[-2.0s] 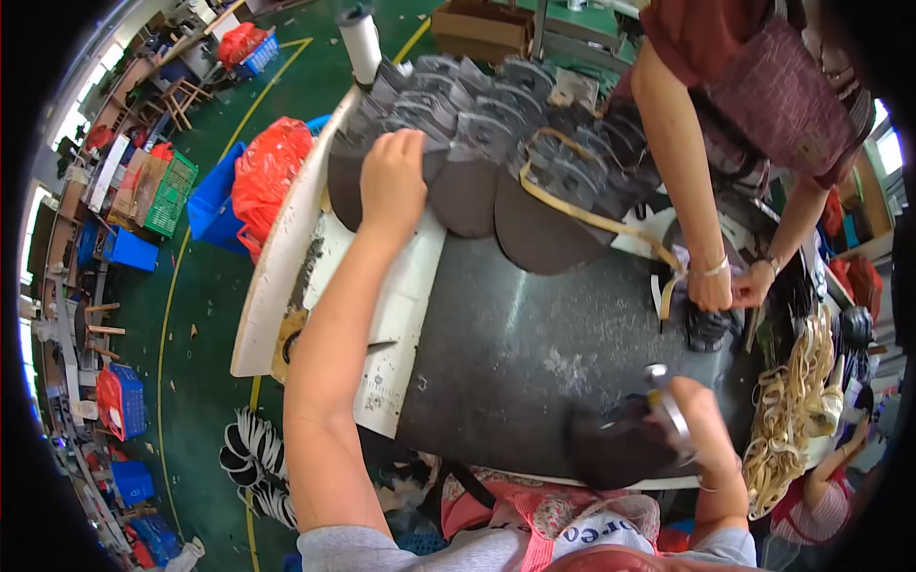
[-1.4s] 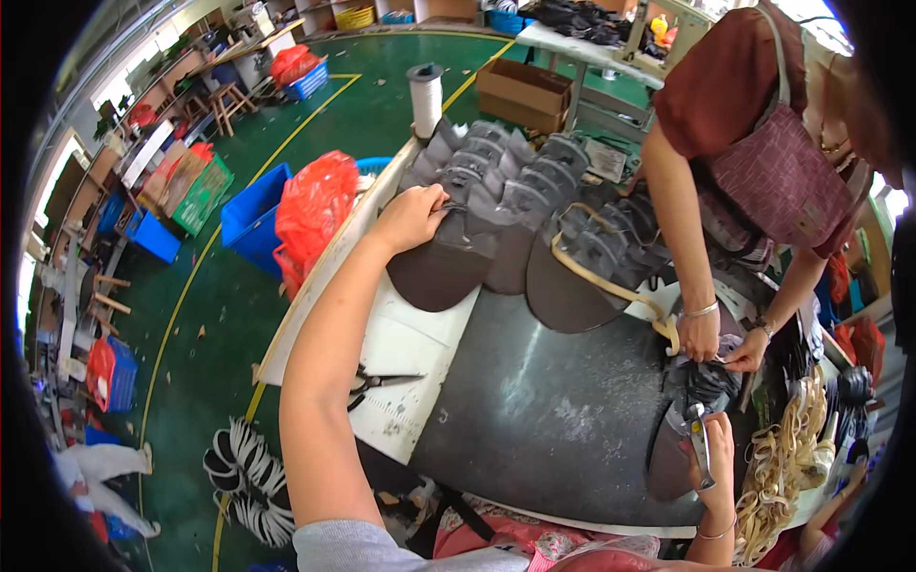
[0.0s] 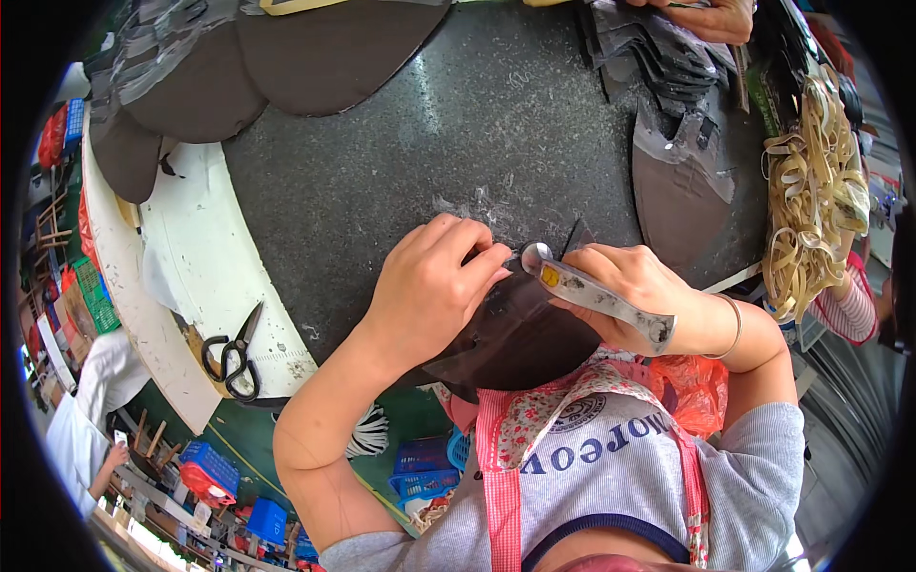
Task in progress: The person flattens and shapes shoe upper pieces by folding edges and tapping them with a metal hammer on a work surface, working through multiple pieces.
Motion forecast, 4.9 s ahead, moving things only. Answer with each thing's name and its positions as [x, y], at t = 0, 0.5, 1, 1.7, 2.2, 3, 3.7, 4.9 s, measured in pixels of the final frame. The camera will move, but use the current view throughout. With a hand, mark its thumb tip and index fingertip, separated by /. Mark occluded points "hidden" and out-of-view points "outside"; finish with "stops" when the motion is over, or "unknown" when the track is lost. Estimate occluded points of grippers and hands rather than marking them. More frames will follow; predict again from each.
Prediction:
metal hammer with wooden handle: [590, 293] [596, 290] [599, 309] [597, 297] [587, 305] [578, 306] [576, 312] [560, 313]
dark brown shoe upper piece: [515, 326] [517, 326] [523, 328] [518, 329] [525, 331] [528, 337] stops
left hand: [495, 276]/[501, 249] [480, 288]/[486, 258] [501, 280]/[504, 242] [483, 289]/[500, 263] [490, 290]/[494, 267] [484, 301]/[489, 275] [485, 322]/[488, 297] [474, 327]/[470, 298]
right hand: [579, 313]/[568, 276] [576, 312]/[572, 279] [591, 331]/[581, 284] [584, 322]/[574, 279] [579, 323]/[570, 281] [570, 310]/[560, 271] [574, 323]/[550, 287] [563, 323]/[534, 289]

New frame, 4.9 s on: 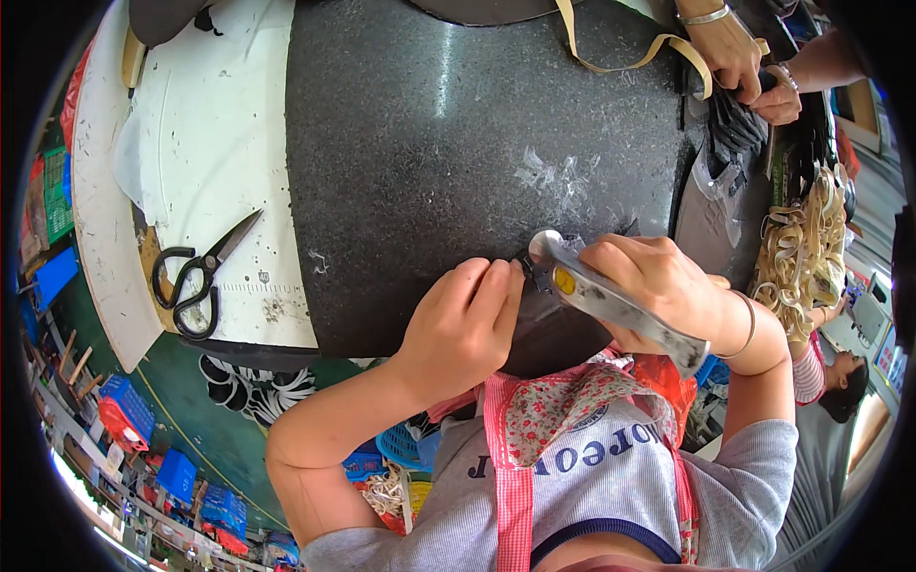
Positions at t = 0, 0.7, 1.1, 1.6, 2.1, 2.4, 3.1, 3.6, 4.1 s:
metal hammer with wooden handle: [608, 300] [591, 311] [591, 306] [585, 312] [585, 314] [564, 269] [777, 254] [770, 262] [754, 258]
dark brown shoe upper piece: [551, 323] [561, 325] [555, 325] [555, 327] [570, 321] [542, 292] [720, 214] stops
stack of dark brown shoe uppers: [165, 17] [165, 17] [165, 17] [165, 17] [165, 17] [165, 17] outside outside [328, 207]
left hand: [504, 300]/[514, 266] [501, 304]/[507, 277] [500, 302]/[499, 283] [503, 313]/[500, 294] [510, 327]/[512, 293] [495, 308]/[506, 282] unknown
right hand: [602, 312]/[593, 270] [592, 326]/[579, 282] [590, 322]/[575, 280] [585, 318]/[573, 285] [582, 313]/[574, 279] [571, 254]/[564, 230] [758, 240]/[771, 232] [748, 244]/[762, 238] [721, 238]/[738, 231]

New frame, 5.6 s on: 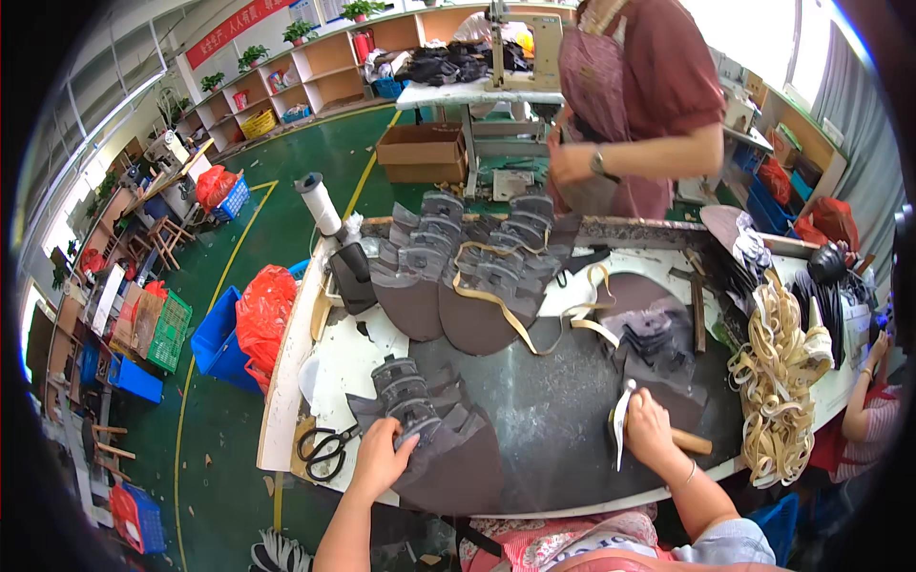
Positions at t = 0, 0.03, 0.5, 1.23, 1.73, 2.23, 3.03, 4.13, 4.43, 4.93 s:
metal hammer with wooden handle: [624, 420] [625, 418] [576, 440] [624, 364] [630, 446] [618, 462] [616, 460] [616, 457] [608, 463] [605, 464]
dark brown shoe upper piece: [444, 460] [444, 460] [457, 479] [576, 494] [571, 489] [567, 495] [574, 493] stops
left hand: [415, 440]/[401, 426] [416, 439]/[400, 427] [432, 450]/[419, 431] [561, 464]/[552, 452] [569, 450]/[573, 435] [563, 460]/[573, 441] [561, 462]/[568, 445] [554, 465]/[558, 450] [548, 463]/[553, 446] [550, 469]/[552, 455]
right hand: [625, 424]/[633, 410] [628, 418]/[636, 405] [546, 449]/[559, 430] [604, 363]/[619, 348] [614, 459]/[617, 444] [605, 469]/[607, 454] [605, 467]/[602, 448] [605, 467]/[602, 445] [606, 476]/[599, 448] [603, 474]/[594, 448]

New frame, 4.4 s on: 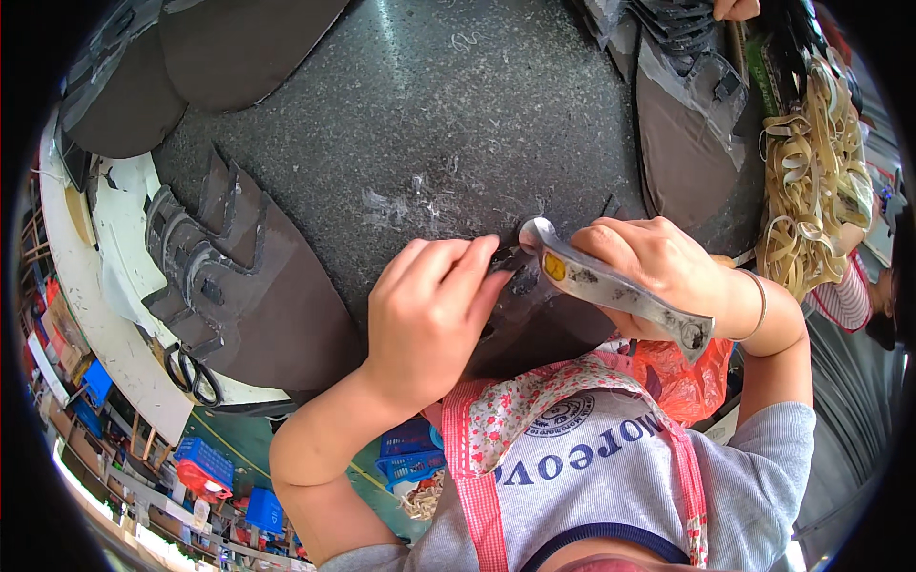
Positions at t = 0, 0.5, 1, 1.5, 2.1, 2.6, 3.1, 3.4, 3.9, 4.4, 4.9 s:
metal hammer with wooden handle: [604, 283] [603, 294] [602, 296] [588, 297] [577, 305] [572, 310] [578, 329] [580, 299] [641, 271] [745, 233] [733, 306]
dark brown shoe upper piece: [541, 317] [550, 322] [549, 320] [547, 322] [550, 324] [552, 321] [567, 296] [563, 290] [569, 303] [683, 176] [689, 164]
dark brown shoe upper piece: [266, 300] [266, 300] [266, 300] [266, 300] [266, 300] [266, 300] [266, 300] [266, 300] [266, 300] [293, 310] [385, 373]
left hand: [486, 277]/[491, 247] [494, 292]/[491, 269] [493, 298]/[492, 272] [486, 308]/[482, 283] [486, 324]/[484, 292] [490, 329]/[484, 300] [514, 330]/[503, 303] [508, 322]/[501, 302] [209, 286]/[178, 276] [219, 275]/[202, 288] [301, 365]/[297, 357]
right hand: [599, 302]/[585, 250] [597, 307]/[580, 258] [589, 307]/[576, 260] [585, 305]/[561, 264] [580, 305]/[553, 272] [572, 311]/[548, 278] [569, 331]/[554, 297] [567, 294]/[555, 264] [611, 271]/[618, 230] [729, 170]/[714, 151] [650, 281]/[675, 215]

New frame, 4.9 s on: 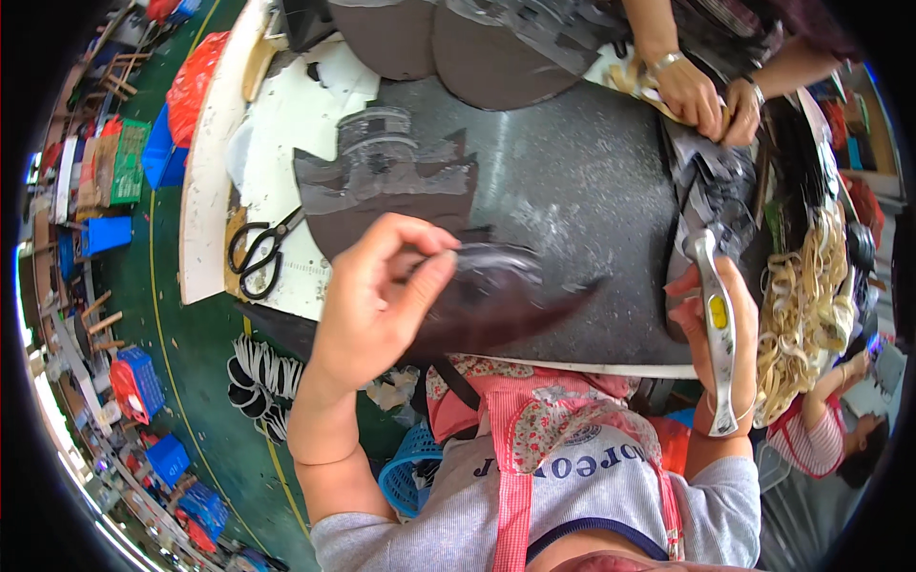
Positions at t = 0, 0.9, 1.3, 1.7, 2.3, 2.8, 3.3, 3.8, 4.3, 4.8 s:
metal hammer with wooden handle: [717, 329] [631, 320] [640, 315] [631, 317] [626, 317] [629, 316] [617, 316] [612, 318] [606, 318] [594, 325]
dark brown shoe upper piece: [494, 300] [565, 327] [571, 319] [570, 317] [567, 311] [572, 310] [573, 309] [573, 314] [566, 313] [561, 316]
left hand: [453, 257]/[446, 256] [564, 281]/[581, 263] [557, 290]/[581, 271] [556, 291]/[571, 268] [546, 282]/[562, 258] [544, 285]/[566, 266] [539, 288]/[552, 265] [537, 298]/[550, 278] [534, 304]/[543, 283] [529, 310]/[539, 288]
right hand: [666, 309]/[687, 264] [612, 327]/[620, 299] [616, 321]/[621, 291] [610, 323]/[612, 291] [612, 334]/[615, 290] [610, 321]/[615, 291] [614, 321]/[611, 289] [608, 326]/[605, 290] [604, 323]/[599, 286] [596, 327]/[591, 292]

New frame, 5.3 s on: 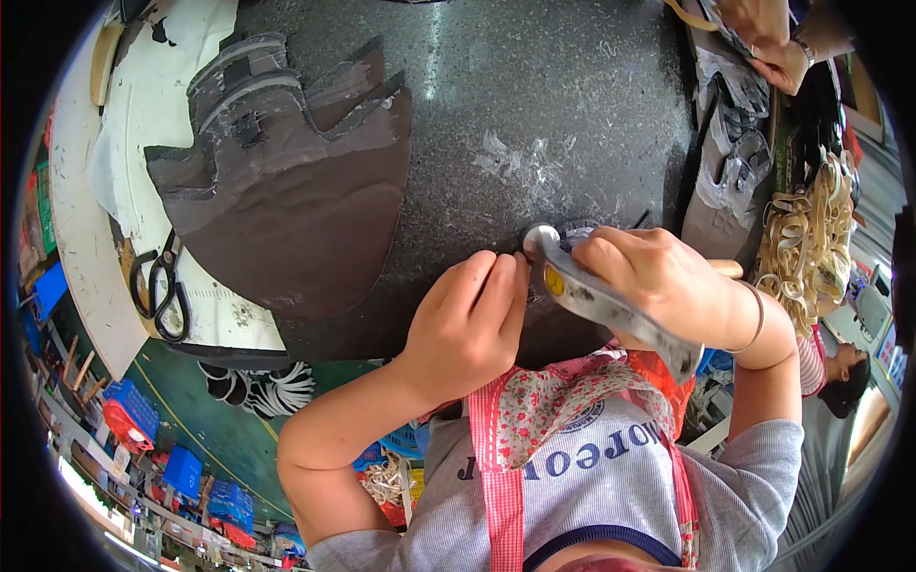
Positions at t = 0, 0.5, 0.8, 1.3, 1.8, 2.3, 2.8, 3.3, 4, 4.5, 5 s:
metal hammer with wooden handle: [601, 300] [606, 296] [597, 305] [594, 313] [599, 259] [785, 238] [658, 226] [627, 237] [480, 271] [478, 283] [687, 318]
stack of dark brown shoe uppers: [289, 179] [289, 179] [289, 179] [289, 179] [289, 179] [289, 179] [302, 180] [419, 247] [408, 223] [400, 193] [322, 159]
dark brown shoe upper piece: [558, 317] [557, 317] [552, 320] [573, 305] [540, 311] [733, 233] stops
dark brown shoe upper piece: [295, 204] [295, 204] [295, 204] [295, 204] [295, 204] [295, 204] [319, 211] [435, 287] [423, 260] [433, 248] [566, 357]
left hand: [505, 300]/[514, 266] [512, 300]/[514, 266] [506, 304]/[512, 272] [522, 310]/[522, 284] [602, 489]/[634, 443] [529, 459]/[547, 441] [230, 65]/[201, 83] [396, 176]/[384, 159] [406, 105]/[389, 133] [369, 99]/[374, 125] [320, 112]/[281, 46]
right hand: [607, 304]/[595, 266] [602, 302]/[595, 264] [597, 308]/[590, 271] [594, 312]/[593, 279] [624, 263]/[622, 236] [789, 253]/[804, 219] [567, 223]/[587, 199] [538, 221]/[604, 197] [487, 238]/[512, 213] [474, 257]/[515, 229] [648, 339]/[683, 291]

